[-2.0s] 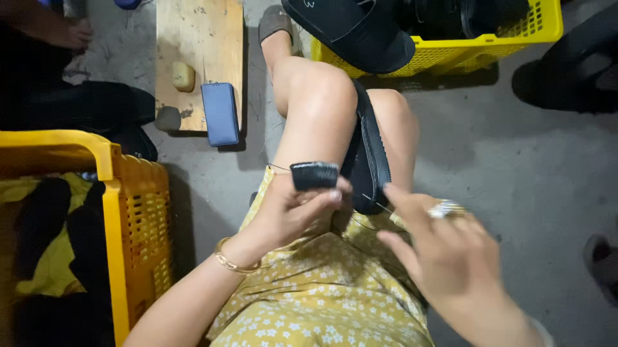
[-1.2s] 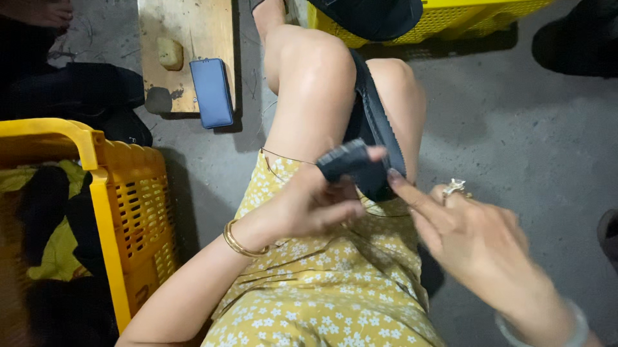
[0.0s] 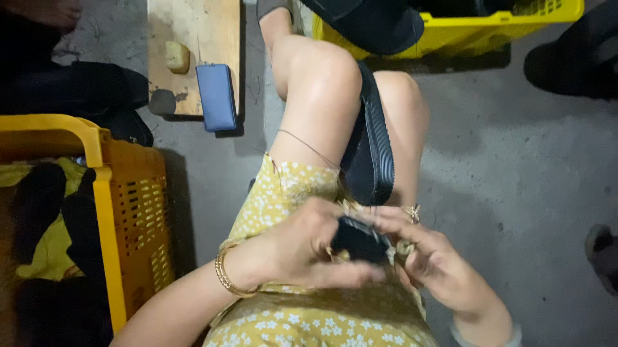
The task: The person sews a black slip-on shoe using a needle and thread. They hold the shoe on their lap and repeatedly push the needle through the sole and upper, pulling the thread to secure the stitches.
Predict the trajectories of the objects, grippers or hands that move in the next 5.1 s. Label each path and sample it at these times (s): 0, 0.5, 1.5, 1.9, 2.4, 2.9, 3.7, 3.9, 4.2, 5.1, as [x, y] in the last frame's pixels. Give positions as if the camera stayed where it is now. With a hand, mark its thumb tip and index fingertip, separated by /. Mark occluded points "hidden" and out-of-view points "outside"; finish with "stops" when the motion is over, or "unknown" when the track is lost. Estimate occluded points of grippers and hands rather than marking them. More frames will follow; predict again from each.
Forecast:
black slip-on shoe: [370, 140] [370, 140] [370, 140] [370, 140] [375, 142] [396, 130] [369, 128] stops
sewing needle (awl with handle): [404, 249] [520, 188] [392, 244] [489, 237] [376, 128] [423, 160] [395, 205] [393, 206] [395, 203] [392, 201]
black thread: [314, 150] [394, 203] [330, 127] [393, 221] [300, 163] [308, 155] [280, 164] stops
left hand: [375, 278]/[376, 267] [324, 207]/[341, 218] [314, 15]/[340, 31] [384, 169]/[358, 111] [134, 102]/[125, 96] [386, 227]/[393, 198] [344, 212]/[342, 155] [374, 218]/[380, 154] [380, 213]/[386, 148] [374, 224]/[385, 165]
right hand: [416, 257]/[369, 226] [494, 180]/[494, 149] [413, 215]/[413, 231] [519, 218]/[494, 224] [356, 146]/[370, 89] [399, 155]/[407, 116] [419, 239]/[402, 206] [419, 240]/[401, 205] [421, 238]/[405, 203] [402, 224]/[402, 206]

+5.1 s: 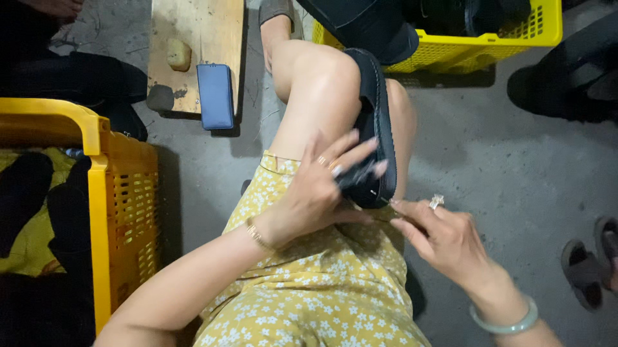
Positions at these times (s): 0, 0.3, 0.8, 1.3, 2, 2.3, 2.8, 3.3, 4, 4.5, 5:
sewing needle (awl with handle): [388, 201] [390, 203] [398, 205] [421, 252] [409, 221] [464, 245] [430, 219] [460, 229] [386, 199] [390, 200] [392, 200]
black thread: [282, 162] [316, 167] [298, 164] [383, 219] [315, 146] [385, 215] [331, 144] [419, 197] [296, 181] stops
left hand: [371, 223]/[384, 166] [363, 245]/[375, 221] [364, 210]/[383, 174] [339, 186]/[327, 184] [356, 220]/[349, 223] [353, 196]/[370, 162] [308, 88]/[316, 85] [378, 198]/[324, 190] [359, 206]/[348, 175] [370, 216]/[377, 148] [373, 213]/[382, 149]
right hand: [397, 224]/[398, 206] [396, 219]/[404, 203] [406, 227]/[395, 198] [433, 269]/[413, 251] [394, 218]/[378, 217] [441, 235]/[439, 198] [397, 211]/[393, 211] [474, 204]/[456, 202] [414, 231]/[395, 197] [419, 230]/[400, 199] [418, 233]/[403, 201]

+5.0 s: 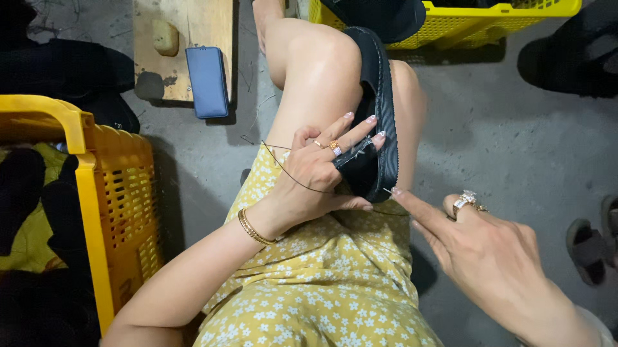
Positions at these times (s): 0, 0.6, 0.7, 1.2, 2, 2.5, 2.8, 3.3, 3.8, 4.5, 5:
sewing needle (awl with handle): [393, 193] [395, 192] [394, 190] [390, 189] [394, 195] [396, 197] [447, 215] [458, 221] [398, 231] [430, 204] [475, 223]
black thread: [292, 175] [292, 175] [292, 175] [292, 175] [316, 156] [299, 151] [404, 203] [318, 141] [318, 131] [337, 148] [407, 205]
left hand: [373, 206]/[382, 139] [374, 205]/[385, 141] [373, 205]/[388, 142] [364, 208]/[385, 140] [366, 250]/[361, 248] [369, 196]/[382, 154] [377, 197]/[398, 172] [290, 99]/[264, 73] [379, 273]/[385, 257] [311, 67]/[325, 69] [380, 150]/[384, 81]
right hand: [420, 227]/[404, 193] [423, 229]/[402, 191] [416, 222]/[399, 187] [401, 211]/[400, 191] [399, 211]/[398, 189] [409, 218]/[391, 186] [492, 257]/[455, 212] [458, 228]/[431, 219] [404, 236]/[363, 216] [398, 203]/[393, 200] [484, 197]/[461, 213]

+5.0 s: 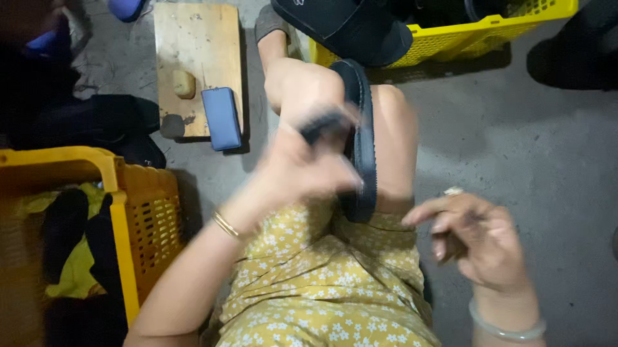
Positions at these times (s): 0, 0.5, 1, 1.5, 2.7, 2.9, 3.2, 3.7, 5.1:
black slip-on shoe: [358, 140] [362, 155] [386, 141] [374, 137] [369, 139] [367, 139] stops
sewing needle (awl with handle): [454, 241] [366, 126] [431, 170] [405, 126] [388, 219] [390, 220] [388, 222] [388, 219] [418, 234]
black thread: [386, 227] [303, 195] [308, 191] [305, 187] [266, 195] [266, 195] [266, 195] [281, 206] [295, 165]
left hand: [354, 180]/[350, 121] [85, 136]/[59, 135] [395, 262]/[364, 244] [388, 229]/[347, 230] [375, 233]/[372, 170] [379, 231]/[375, 171] [375, 230]/[376, 177] [360, 271]/[370, 233] [316, 199]/[311, 185]
right hand: [457, 216]/[441, 232] [346, 147]/[377, 84] [415, 160]/[435, 116] [389, 127]/[396, 82] [419, 249]/[393, 215] [441, 255]/[395, 218] [404, 244]/[390, 219] [398, 235]/[407, 224] [393, 224]/[398, 232]

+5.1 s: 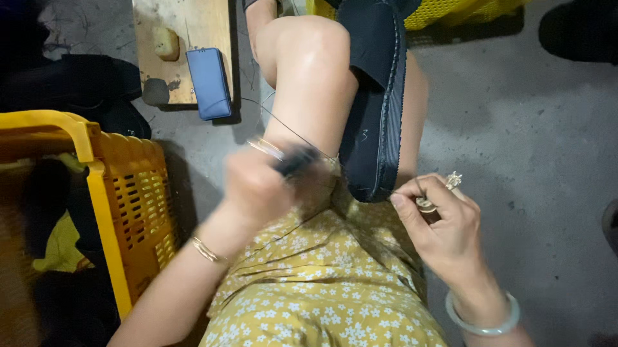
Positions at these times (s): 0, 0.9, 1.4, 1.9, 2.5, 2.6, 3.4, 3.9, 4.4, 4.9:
black slip-on shoe: [373, 101] [370, 98] [370, 95] [370, 95] [370, 95] [370, 95] [382, 93] [379, 94] [379, 102] [382, 94]
sewing needle (awl with handle): [425, 205] [418, 207] [443, 246] [570, 177] [437, 222] [441, 226] [402, 161] [428, 196] [387, 193] [390, 195]
black thread: [290, 129] [299, 138] [310, 147] [465, 158] [296, 153] [299, 145] [314, 168] [315, 169] [271, 159] [271, 159]
left hand: [313, 166]/[308, 150] [369, 208]/[329, 210] [347, 217]/[316, 220] [322, 234]/[273, 231] [218, 56]/[252, 74] [228, 51]/[262, 71] [293, 172]/[293, 142] [287, 161]/[279, 146] [369, 214]/[330, 185] [367, 206]/[350, 178]
right hand: [398, 194]/[403, 203] [385, 196]/[385, 198] [442, 243]/[417, 226] [541, 169]/[546, 152] [431, 195]/[429, 220] [441, 198]/[434, 223] [370, 158]/[416, 98] [430, 218]/[412, 175] [414, 227]/[389, 190] [397, 210]/[388, 190]

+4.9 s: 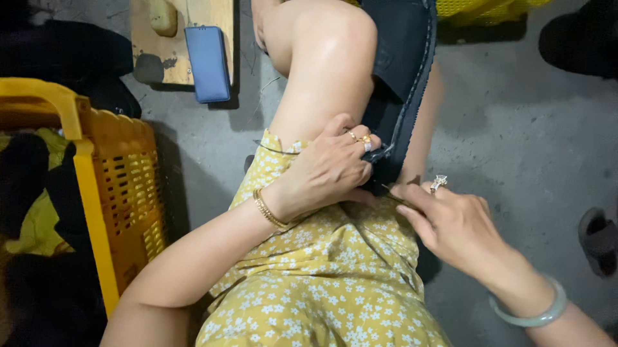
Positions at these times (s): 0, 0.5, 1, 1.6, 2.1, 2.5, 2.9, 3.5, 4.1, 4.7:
sewing needle (awl with handle): [396, 196] [394, 188] [406, 195] [471, 227] [407, 229] [524, 192] [445, 236] [465, 184] [394, 184] [384, 184]
black thread: [278, 151] [299, 163] [283, 152] [317, 141] [323, 139] [404, 196] [328, 149] [309, 143] [302, 146] [302, 146]
left hand: [372, 205]/[357, 176] [372, 264]/[352, 254] [372, 210]/[365, 173] [284, 103]/[272, 73] [405, 236]/[390, 238] [340, 235]/[310, 250] [282, 41]/[308, 55] [258, 90]/[256, 91] [362, 252]/[364, 185] [366, 242]/[355, 198]
right hand: [402, 211]/[395, 191] [403, 203]/[416, 202] [435, 221]/[403, 185] [458, 232]/[441, 226] [428, 219]/[374, 212] [497, 174]/[498, 159] [443, 202]/[437, 227] [459, 193]/[450, 166] [422, 216]/[399, 179] [403, 211]/[374, 165]

